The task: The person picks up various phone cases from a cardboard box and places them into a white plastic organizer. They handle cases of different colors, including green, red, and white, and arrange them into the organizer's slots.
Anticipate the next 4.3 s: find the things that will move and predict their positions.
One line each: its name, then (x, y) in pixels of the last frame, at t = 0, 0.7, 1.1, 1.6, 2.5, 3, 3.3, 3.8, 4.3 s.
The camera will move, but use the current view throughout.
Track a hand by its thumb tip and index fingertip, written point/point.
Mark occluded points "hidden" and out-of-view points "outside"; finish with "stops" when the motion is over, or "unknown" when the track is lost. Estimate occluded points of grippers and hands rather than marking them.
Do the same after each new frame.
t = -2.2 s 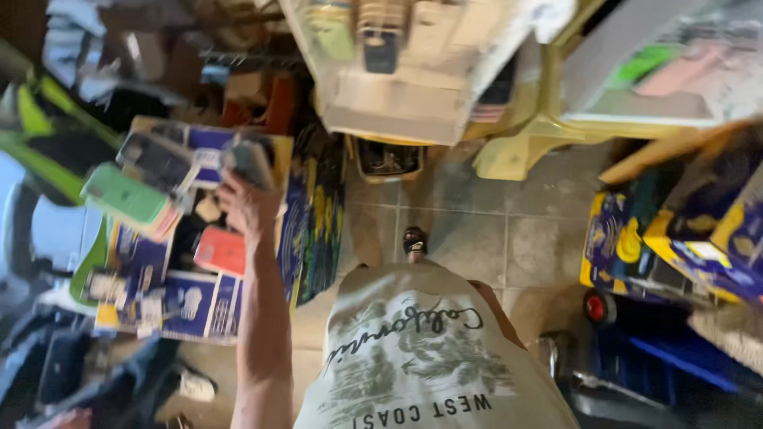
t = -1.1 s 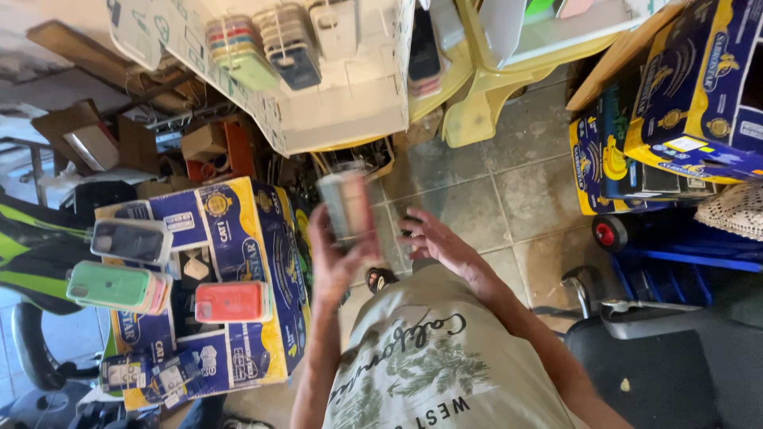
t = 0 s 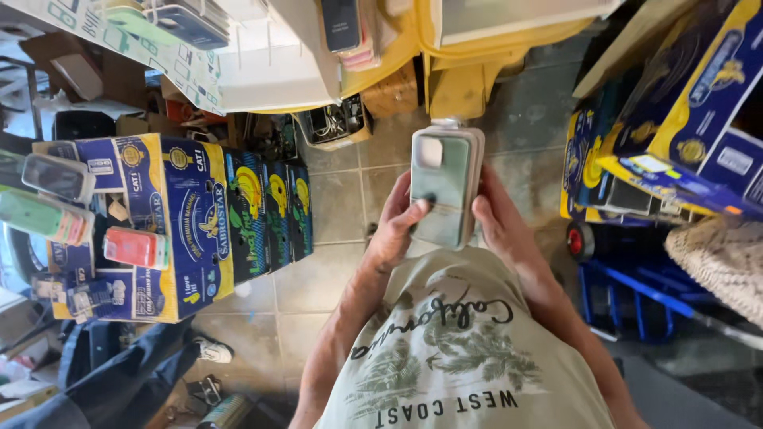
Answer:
banded phone case bundle with dark green top: (445, 186) (438, 170) (493, 109) (563, 23) outside (584, 6) (597, 15) outside outside
left hand: (428, 208)/(426, 176) (407, 188)/(435, 190) (493, 134)/(477, 108) (582, 1)/(525, 13) outside (599, 27)/(558, 35) (625, 56)/(579, 17) (569, 8)/outside outside
right hand: (476, 197)/(471, 158) (454, 210)/(451, 196) (541, 113)/(550, 86) (580, 26)/(583, 12) (621, 100)/(615, 101) (621, 98)/(614, 98) (621, 92)/(614, 91) (626, 94)/(617, 91) (624, 103)/(615, 101)

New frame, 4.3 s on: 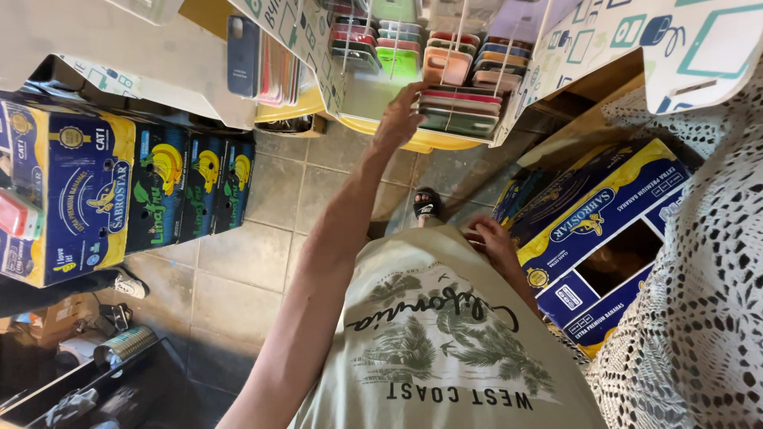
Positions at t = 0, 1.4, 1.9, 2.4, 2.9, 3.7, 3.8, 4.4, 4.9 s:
left hand: (431, 119)/(435, 79) (305, 325)/(305, 322) (267, 362)/(274, 360) (212, 328)/(218, 325) (40, 288)/(49, 283) (5, 234)/(19, 228) (6, 234)/(21, 228) (4, 230)/(19, 225) outside/(4, 228)
right hand: (475, 225)/(473, 219) (423, 281)/(424, 276) (325, 256)/(331, 251) (243, 196)/(251, 192) (191, 185)/(200, 179) (34, 211)/(45, 188) (32, 214)/(41, 191) (40, 217)/(56, 203) (30, 219)/(39, 206)

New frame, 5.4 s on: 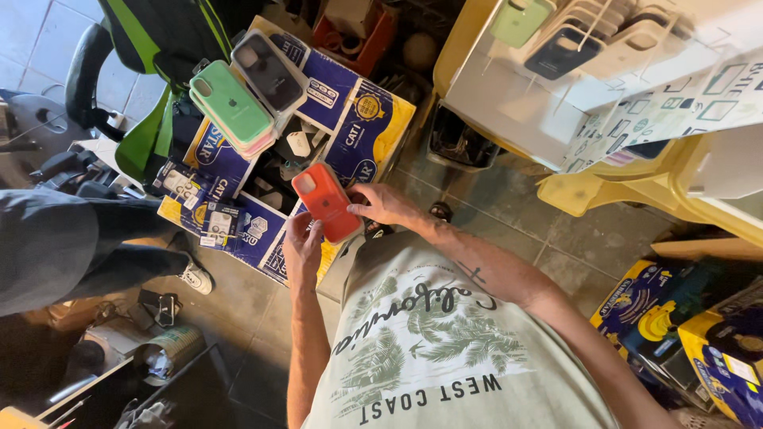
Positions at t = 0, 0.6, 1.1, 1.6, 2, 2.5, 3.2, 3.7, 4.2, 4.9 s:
right hand: (346, 216)/(345, 201) (346, 215)/(347, 203) (348, 218)/(348, 205) (345, 215)/(347, 202) (345, 215)/(348, 200) (344, 213)/(346, 201) (346, 215)/(348, 202) (347, 214)/(349, 202) (347, 215)/(350, 203) (487, 145)/(490, 132)

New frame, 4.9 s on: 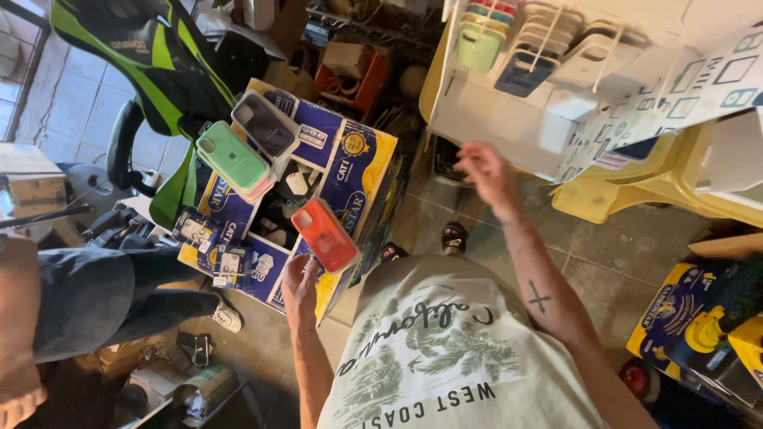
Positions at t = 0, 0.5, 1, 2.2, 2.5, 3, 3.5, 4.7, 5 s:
stack of white and grey phone cases: (593, 60) (596, 63) (587, 97) (618, 150) (623, 146) (628, 144) (628, 136) (645, 118) (637, 116)
left hand: (314, 266)/(307, 262) (291, 269)/(281, 261) (334, 263)/(327, 256) (617, 163)/(606, 144) (615, 159)/(598, 143) (615, 164)/(602, 145) (611, 159)/(596, 141) (630, 139)/(623, 119) (635, 140)/(622, 117)
right hand: (464, 167)/(466, 154) (597, 69)/(647, 44) (581, 113)/(609, 83) (632, 181)/(677, 152) (636, 176)/(668, 143) (651, 169)/(678, 138) (658, 151)/(669, 121) (654, 141)/(668, 119) (658, 129)/(661, 123)

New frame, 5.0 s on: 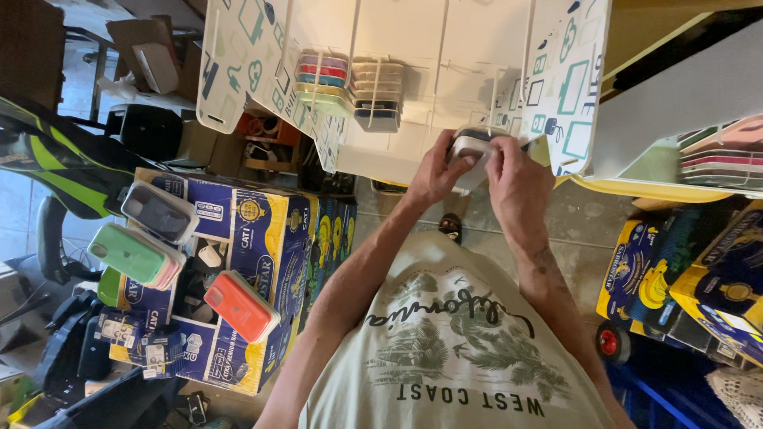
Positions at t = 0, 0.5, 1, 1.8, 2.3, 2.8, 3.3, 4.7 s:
stack of white and grey phone cases: (473, 147) (469, 142) (479, 134) (488, 93) (488, 86) stops
single white phone case: hidden hidden hidden hidden (474, 97) (469, 154) (477, 155) (498, 96)
left hand: (483, 166)/(472, 143) (485, 158)/(463, 123) (491, 148)/(471, 118) (504, 103)/(471, 68) (494, 104)/(466, 81) (474, 159)/(462, 144) (483, 145)/(472, 138) (499, 110)/(495, 94)
right hand: (495, 156)/(497, 148) (497, 144)/(500, 143) (499, 143)/(503, 126) (500, 177)/(504, 147) (499, 176)/(504, 147) (502, 179)/(506, 148) stops

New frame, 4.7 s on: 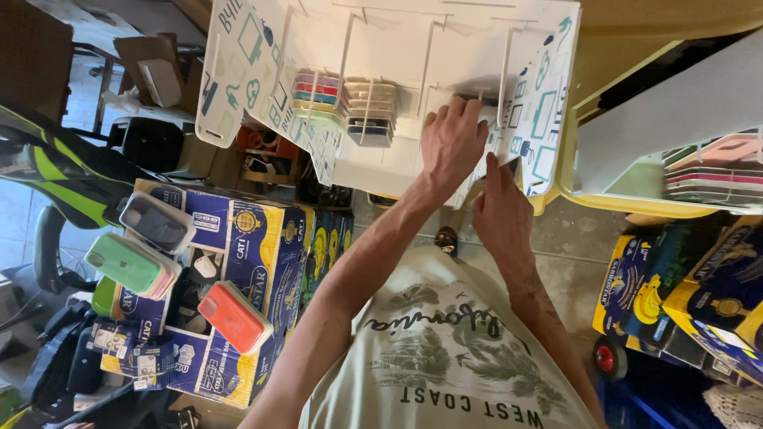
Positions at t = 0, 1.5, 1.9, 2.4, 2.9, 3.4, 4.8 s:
single white phone case: (484, 117) (482, 109) (484, 110) (467, 121) stops
stack of navy and beige phone cases: (371, 112) (371, 112) (371, 112) (371, 112) (371, 112) (368, 119) (345, 192)
left hand: (485, 129)/(480, 115) (486, 116)/(478, 116) (492, 115)/(485, 113) (488, 142)/(479, 159) (371, 163)/(364, 158) (361, 141)/(359, 81) (335, 218)/(352, 155)

